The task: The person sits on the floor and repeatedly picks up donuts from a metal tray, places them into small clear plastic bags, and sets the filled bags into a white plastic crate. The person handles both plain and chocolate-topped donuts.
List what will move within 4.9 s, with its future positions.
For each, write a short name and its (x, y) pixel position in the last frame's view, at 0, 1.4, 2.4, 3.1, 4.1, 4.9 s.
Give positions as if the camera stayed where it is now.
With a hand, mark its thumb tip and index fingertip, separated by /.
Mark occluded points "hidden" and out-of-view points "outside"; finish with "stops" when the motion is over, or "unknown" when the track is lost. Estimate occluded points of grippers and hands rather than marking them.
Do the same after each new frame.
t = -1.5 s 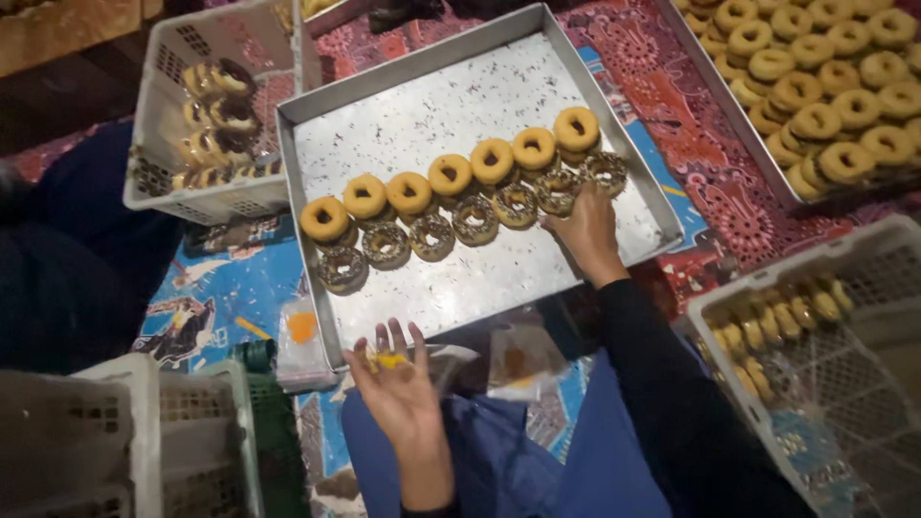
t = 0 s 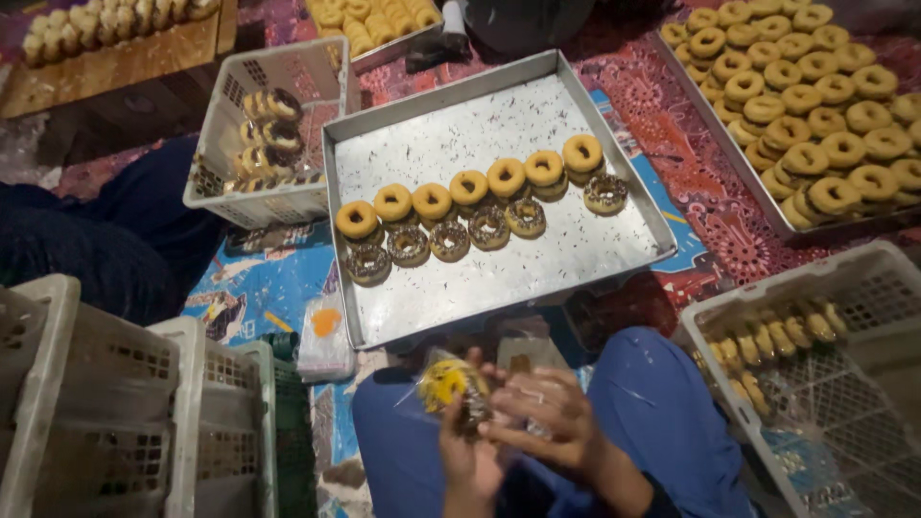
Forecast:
chocolate sprinkle donut: (469, 404) (424, 452) (416, 428) hidden hidden hidden
chocolate sprinkle donut: (525, 217) (525, 217) (525, 217) (525, 217) (534, 201) (474, 387)
clear plastic bag with yellow logo: (452, 386) (423, 452) (419, 432) hidden hidden hidden
clear plastic bag with yellow logo: hidden hidden hidden hidden (385, 327) (470, 376)
left hand: (451, 382)/(468, 345) (401, 441)/(402, 417) (390, 434)/(390, 442) (474, 346)/(463, 350) (339, 326)/(361, 309) (445, 367)/(437, 340)
right hand: (509, 425)/(501, 413) (557, 369)/(561, 323) (459, 415)/(470, 421) (522, 326)/(523, 317) (521, 215)/(548, 200) (513, 410)/(512, 390)

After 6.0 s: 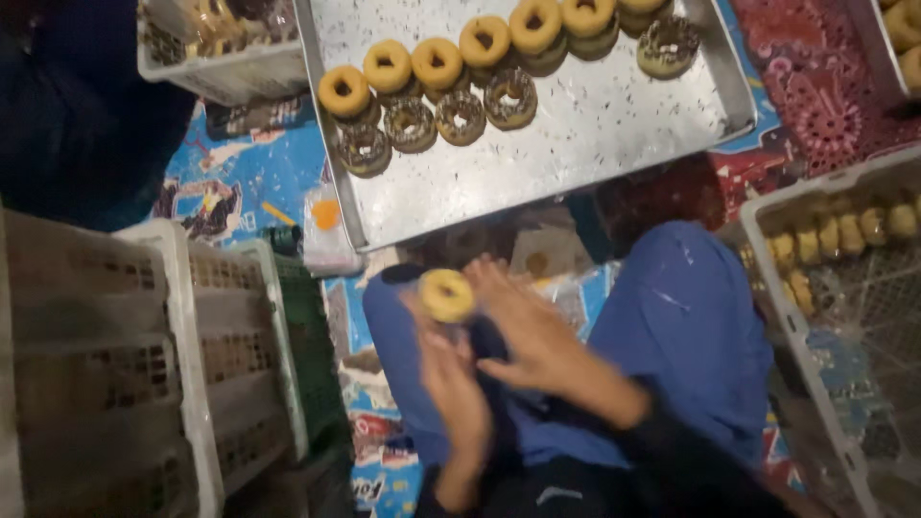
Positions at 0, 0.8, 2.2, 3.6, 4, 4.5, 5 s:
chocolate sprinkle donut: (446, 295) (432, 335) (505, 260) hidden hidden hidden hidden
clear plastic bag with yellow logo: (446, 302) (426, 332) (513, 250) hidden hidden hidden hidden
clear plastic bag with yellow logo: hidden hidden hidden hidden hidden (575, 282) (566, 300)
left hand: (445, 333)/(408, 296) (387, 284)/(391, 288) (516, 277)/(486, 250) (534, 325)/(522, 304) (535, 317)/(525, 297) (588, 277)/(591, 272) (530, 252)/(519, 265)
right hand: (505, 328)/(502, 258) (437, 274)/(432, 275) (514, 276)/(539, 241) (578, 265)/(580, 258) (541, 247)/(543, 237) (605, 316)/(587, 296) (579, 299)/(560, 291)

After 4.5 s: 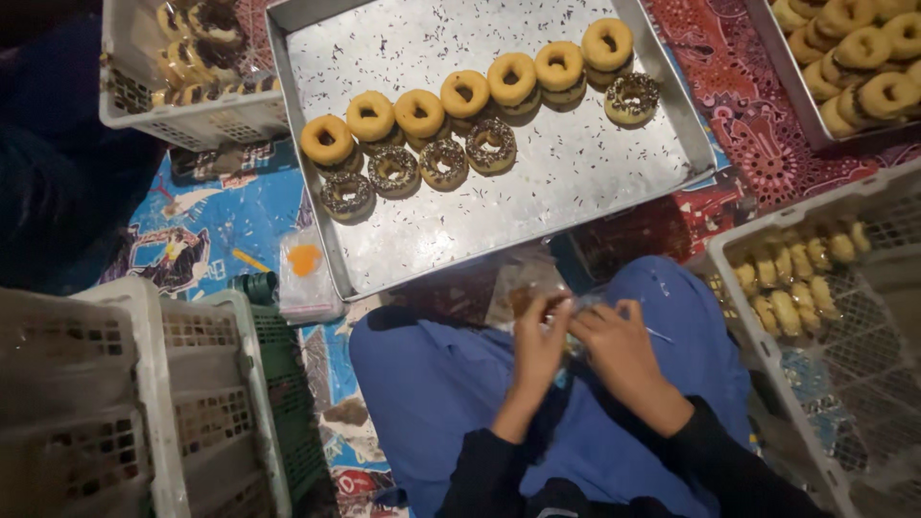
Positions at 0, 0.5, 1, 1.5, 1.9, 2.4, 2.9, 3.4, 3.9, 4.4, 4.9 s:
chocolate sprinkle donut: (491, 147) (491, 147) (491, 147) (482, 125) (479, 294) (504, 354) (538, 418) (439, 334) (467, 404) (434, 406) (427, 383)
clear plastic bag with yellow logo: (554, 309) (546, 327) (590, 260) (343, 257) (464, 297) (502, 355) (536, 419) (440, 345) (469, 413) (436, 409) (428, 384)
left hand: (567, 303)/(569, 298) (506, 277)/(496, 290) (506, 311)/(490, 266) (307, 267)/(334, 250) (401, 294)/(413, 254) (433, 321)/(437, 294) (518, 379)/(523, 388) (418, 385)/(385, 334) (422, 351)/(428, 350) (392, 355)/(393, 355) (405, 380)/(401, 394)
right hand: (585, 341)/(566, 323) (559, 325)/(539, 318) (534, 321)/(530, 281) (480, 167)/(502, 137) (487, 334)/(503, 280) (507, 366)/(494, 352) (531, 402)/(509, 381) (512, 362)/(500, 284) (472, 349)/(460, 353) (440, 370)/(438, 358) (525, 386)/(527, 385)

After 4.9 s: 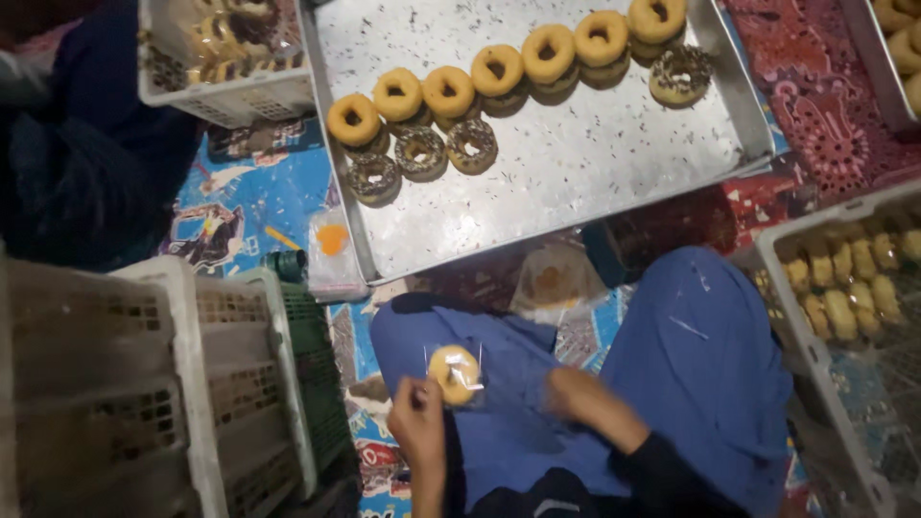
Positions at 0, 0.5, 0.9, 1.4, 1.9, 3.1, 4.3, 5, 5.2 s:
chocolate sprinkle donut: (471, 145) (471, 145) (471, 145) (471, 145) (471, 145) (470, 310) (463, 390) (454, 329) (460, 356)
clear plastic bag with yellow logo: hidden hidden (522, 301) (539, 304) (602, 289) (456, 297) (460, 384) (455, 326) (463, 358)
left hand: (432, 371)/(427, 384) (478, 266)/(467, 255) (536, 330)/(525, 317) (557, 323)/(528, 296) (646, 353)/(649, 317) (437, 307)/(418, 252) (434, 363)/(433, 321) (428, 334)/(427, 335) (435, 354)/(428, 364)
right hand: (551, 383)/(553, 382) (515, 243)/(505, 218) (484, 246)/(473, 222) (530, 271)/(517, 258) (598, 330)/(582, 284) (493, 346)/(505, 287) (634, 273)/(622, 229) (483, 315)/(482, 327) (483, 347)/(484, 363)

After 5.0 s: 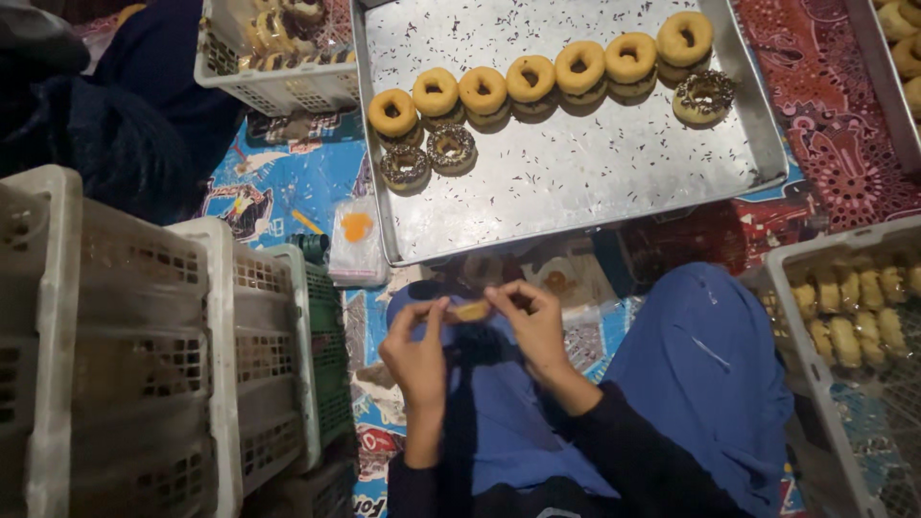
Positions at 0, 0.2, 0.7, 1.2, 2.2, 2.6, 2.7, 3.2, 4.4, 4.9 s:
chocolate sprinkle donut: (469, 309) (470, 340) hidden hidden hidden hidden hidden hidden hidden hidden
chocolate sprinkle donut: (450, 150) (450, 150) (450, 150) (450, 150) (450, 150) (450, 150) (450, 150) (515, 292) (586, 407) (557, 418)
clear plastic bag with yellow logo: (469, 309) (472, 344) hidden hidden hidden hidden hidden hidden hidden hidden
clear plastic bag with yellow logo: hidden hidden hidden (590, 280) (669, 319) (387, 278) (375, 277) (425, 253) (584, 405) (556, 417)
left hand: (444, 312)/(443, 313) (447, 336)/(438, 345) (475, 270)/(465, 262) (598, 316)/(606, 306) (557, 270)/(545, 262) (365, 265)/(381, 258) (344, 275)/(357, 263) (402, 261)/(418, 236) (571, 368)/(577, 352) (553, 380)/(549, 384)
right hand: (495, 303)/(493, 314) (490, 337)/(490, 353) (522, 236)/(523, 209) (592, 323)/(588, 305) (658, 355)/(658, 319) (461, 231)/(481, 200) (447, 183)/(477, 136) (496, 305)/(514, 253) (589, 374)/(575, 351) (556, 381)/(556, 363)

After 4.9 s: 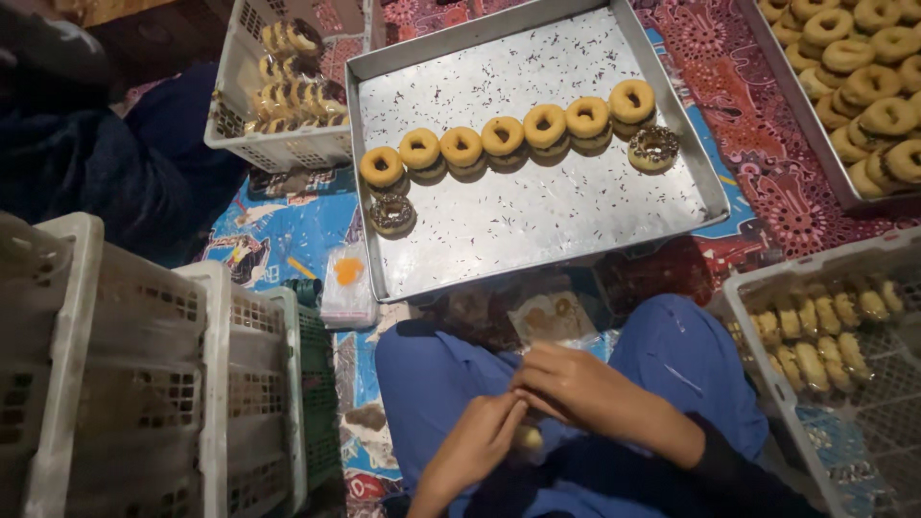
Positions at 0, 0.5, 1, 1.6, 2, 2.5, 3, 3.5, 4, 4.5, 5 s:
chocolate sprinkle donut: (527, 436) (516, 433) (409, 335) (469, 430) (429, 382) hidden hidden hidden hidden hidden hidden
clear plastic bag with yellow logo: (527, 436) (517, 434) (407, 338) (471, 433) (434, 388) hidden hidden hidden hidden hidden hidden
stack of bagged donuts: hidden hidden hidden hidden hidden hidden (607, 416) (899, 341) (873, 341) (891, 338) (891, 338)
left hand: (524, 401)/(522, 407) (517, 401)/(512, 405) (416, 373)/(408, 344) (447, 374)/(450, 379) (407, 393)/(404, 399) (457, 295)/(444, 294) (607, 435)/(591, 361) (576, 376)/(595, 336) (448, 339)/(488, 329) (450, 361)/(473, 350) (416, 404)/(440, 392)
right hand: (523, 400)/(522, 382) (514, 402)/(517, 388) (573, 335)/(574, 278) (481, 382)/(475, 375) (455, 383)/(458, 386) (464, 311)/(476, 309) (603, 439)/(626, 374) (847, 350)/outside outside (728, 345)/(718, 340) (530, 296)/(529, 277)

